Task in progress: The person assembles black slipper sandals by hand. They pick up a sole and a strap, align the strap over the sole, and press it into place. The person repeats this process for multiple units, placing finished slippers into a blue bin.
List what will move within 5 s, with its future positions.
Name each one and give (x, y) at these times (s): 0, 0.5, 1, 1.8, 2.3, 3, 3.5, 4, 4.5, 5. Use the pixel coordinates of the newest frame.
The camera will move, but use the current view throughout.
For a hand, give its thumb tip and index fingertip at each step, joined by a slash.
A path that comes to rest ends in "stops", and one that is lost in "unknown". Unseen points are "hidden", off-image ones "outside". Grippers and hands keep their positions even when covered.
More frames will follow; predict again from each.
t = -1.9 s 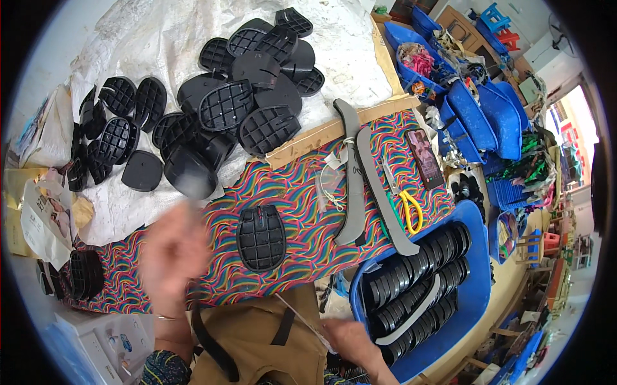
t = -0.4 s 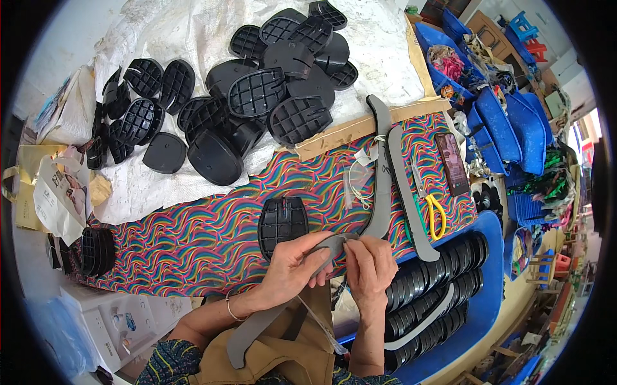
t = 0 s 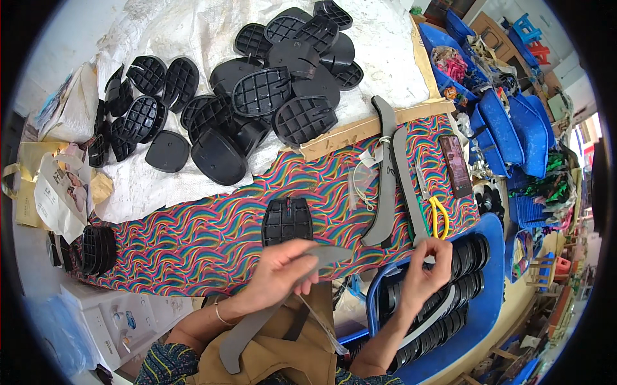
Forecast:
black plastic sole with grid underside: (287, 223) (287, 223) (287, 223) (287, 223) (287, 223) (291, 265) (305, 261) (303, 259) (305, 244) (314, 247)
curved black strap with grey backing: (270, 307) (328, 251) (364, 236) (465, 347) (364, 303) (327, 242) (326, 243) (327, 241) (331, 263) (331, 272)
curved black strap with grey backing: (270, 307) (329, 249) (364, 230) (387, 152) (375, 149) stops
left hand: (313, 260)/(325, 250) (336, 224)/(344, 221) (362, 230)/(370, 234) (376, 119)/(385, 115) (287, 192)/(281, 168) (285, 238)/(292, 236) (295, 241)/(299, 227) (296, 236)/(301, 228) (292, 219)/(296, 211) (296, 224)/(299, 211)
right hand: (420, 247)/(424, 247) (344, 246)/(347, 246) (367, 243)/(369, 240) (481, 347)/(478, 340) (378, 290)/(365, 291) (330, 244)/(325, 240) (325, 245)/(324, 231) (327, 250)/(323, 228) (329, 271)/(324, 256) (328, 277)/(327, 256)

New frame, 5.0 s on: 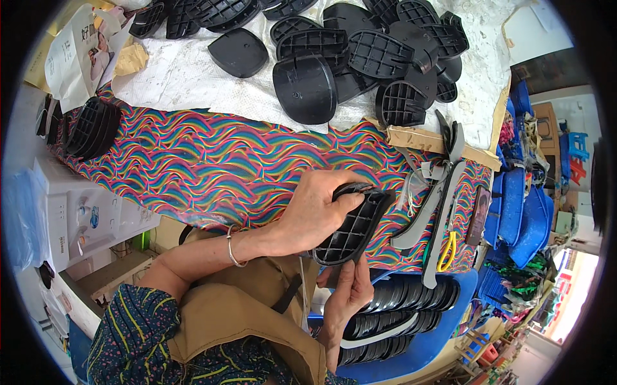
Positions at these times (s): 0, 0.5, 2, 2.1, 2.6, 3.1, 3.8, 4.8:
black plastic sole with grid underside: (352, 226) (352, 222) (286, 270) (285, 269) (311, 241) (348, 235) (364, 228) (376, 239)
curved black strap with grey backing: (354, 258) (362, 258) (349, 267) (347, 264) (360, 221) (381, 204) (388, 194) (402, 224)
left hand: (359, 200)/(365, 187) (357, 203)/(362, 181) (318, 273)/(344, 252) (316, 265)/(339, 244) (338, 228)/(347, 196) (370, 225)/(380, 195) (376, 212)/(392, 182) (381, 230)/(398, 209)
right hand: (349, 261)/(356, 240) (366, 245)/(367, 231) (373, 282)/(380, 274) (366, 286)/(371, 278) (349, 262)/(345, 261) (361, 252)/(359, 240) (366, 257)/(375, 243) (346, 270)/(351, 245)

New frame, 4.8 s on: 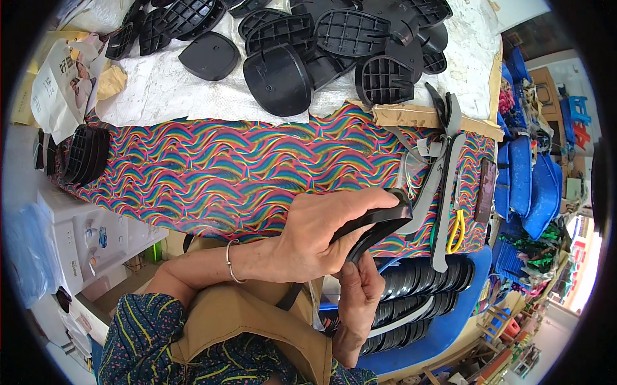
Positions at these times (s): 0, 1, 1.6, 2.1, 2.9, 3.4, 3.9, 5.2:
black plastic sole with grid underside: (371, 229) (327, 208) (321, 205) (289, 189) (327, 209) (322, 248) (334, 236) (351, 221)
curved black strap with grey backing: (397, 211) (348, 165) (351, 165) (308, 156) (345, 162) (351, 210) (361, 198) (374, 187)
left hand: (371, 221)/(386, 196) (330, 187)/(323, 152) (324, 176)/(326, 148) (310, 193)/(322, 169) (333, 192)/(336, 156) (334, 231)/(350, 200) (344, 220)/(363, 191) (355, 203)/(370, 178)
right hand: (346, 263)/(349, 236) (341, 237)/(351, 211) (320, 244)/(361, 199) (242, 224)/(314, 182) (325, 255)/(333, 253) (397, 262)/(401, 267) (351, 245)/(362, 222) (344, 247)/(337, 239)

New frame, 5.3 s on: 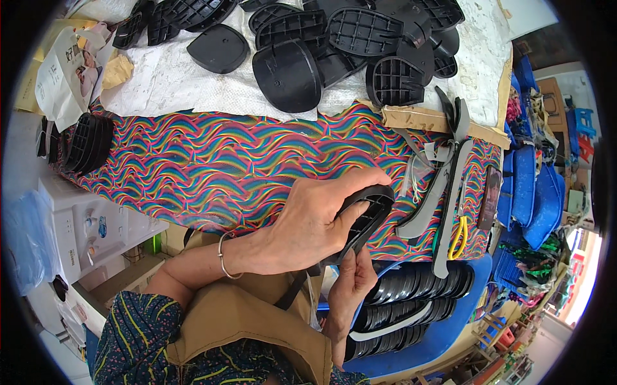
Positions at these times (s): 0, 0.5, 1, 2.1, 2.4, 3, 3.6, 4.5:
black plastic sole with grid underside: (360, 224) (371, 221) (384, 226) (349, 228) (346, 232) (365, 244) (387, 236) (369, 239)
curved black strap with grey backing: (384, 192) (390, 199) (404, 207) (371, 189) (371, 195) (388, 203) (418, 200) (400, 206)
left hand: (362, 208)/(380, 181) (371, 213)/(388, 183) (369, 224)/(391, 213) (356, 217)/(357, 181) (355, 222)/(363, 187) (357, 213)/(379, 177) (356, 234)/(367, 230) (370, 214)/(366, 204)
right hand: (349, 249)/(344, 240) (345, 254)/(350, 232) (368, 263)/(365, 225) (381, 240)/(381, 215) (376, 235)/(372, 227) (404, 235)/(388, 226) (429, 241)/(406, 235) (411, 240)/(387, 234)

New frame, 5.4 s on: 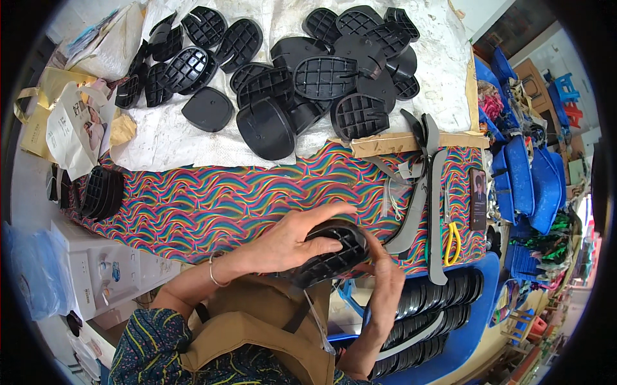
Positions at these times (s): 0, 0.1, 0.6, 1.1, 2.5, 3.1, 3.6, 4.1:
black plastic sole with grid underside: (329, 254) (324, 261) (313, 264) (324, 253) (331, 247) (330, 247) (323, 233) (340, 232)
curved black strap with grey backing: (354, 230) (352, 237) (337, 232) (344, 219) (331, 245) (329, 245) (324, 229) (338, 222)
left hand: (338, 246)/(354, 208) (339, 253)/(357, 216) (329, 256)/(351, 217) (334, 244)/(349, 203) (324, 245)/(337, 192) (323, 247)/(330, 191) (321, 235)/(316, 195) (324, 232)/(325, 211)
right hand: (382, 253)/(371, 233) (375, 251)/(362, 240) (345, 245)/(348, 230) (366, 241)/(361, 220) (325, 257)/(336, 233) (324, 251)/(322, 227) (333, 244)/(337, 219) (336, 236)/(343, 212)

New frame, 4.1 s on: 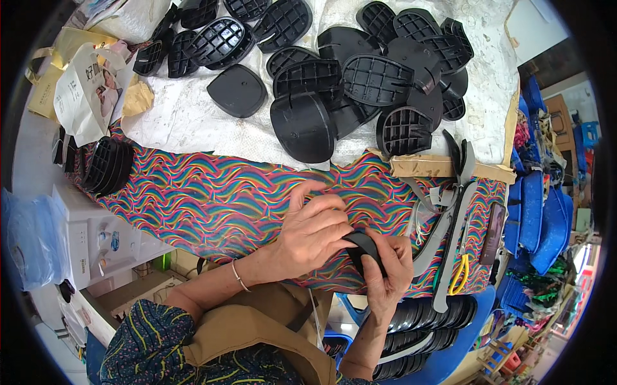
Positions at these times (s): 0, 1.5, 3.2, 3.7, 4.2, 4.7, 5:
black plastic sole with grid underside: (363, 253) (367, 247) (361, 244) (365, 244) (354, 242) (370, 270) (394, 254)
curved black strap with grey backing: (363, 243) (370, 238) (364, 239) (367, 239) (358, 238) (392, 251) (414, 219)
left hand: (347, 250)/(353, 230) (354, 237)/(345, 234) (352, 245)/(373, 231) (354, 244)/(379, 235) (342, 241)/(367, 231) (353, 292)/(370, 303) (359, 246)/(374, 215)
right hand: (358, 255)/(371, 233) (366, 248)/(381, 227) (367, 249)/(379, 253) (363, 247)/(377, 255) (357, 251)/(371, 263) (403, 262)/(373, 249) (420, 272)/(410, 249)

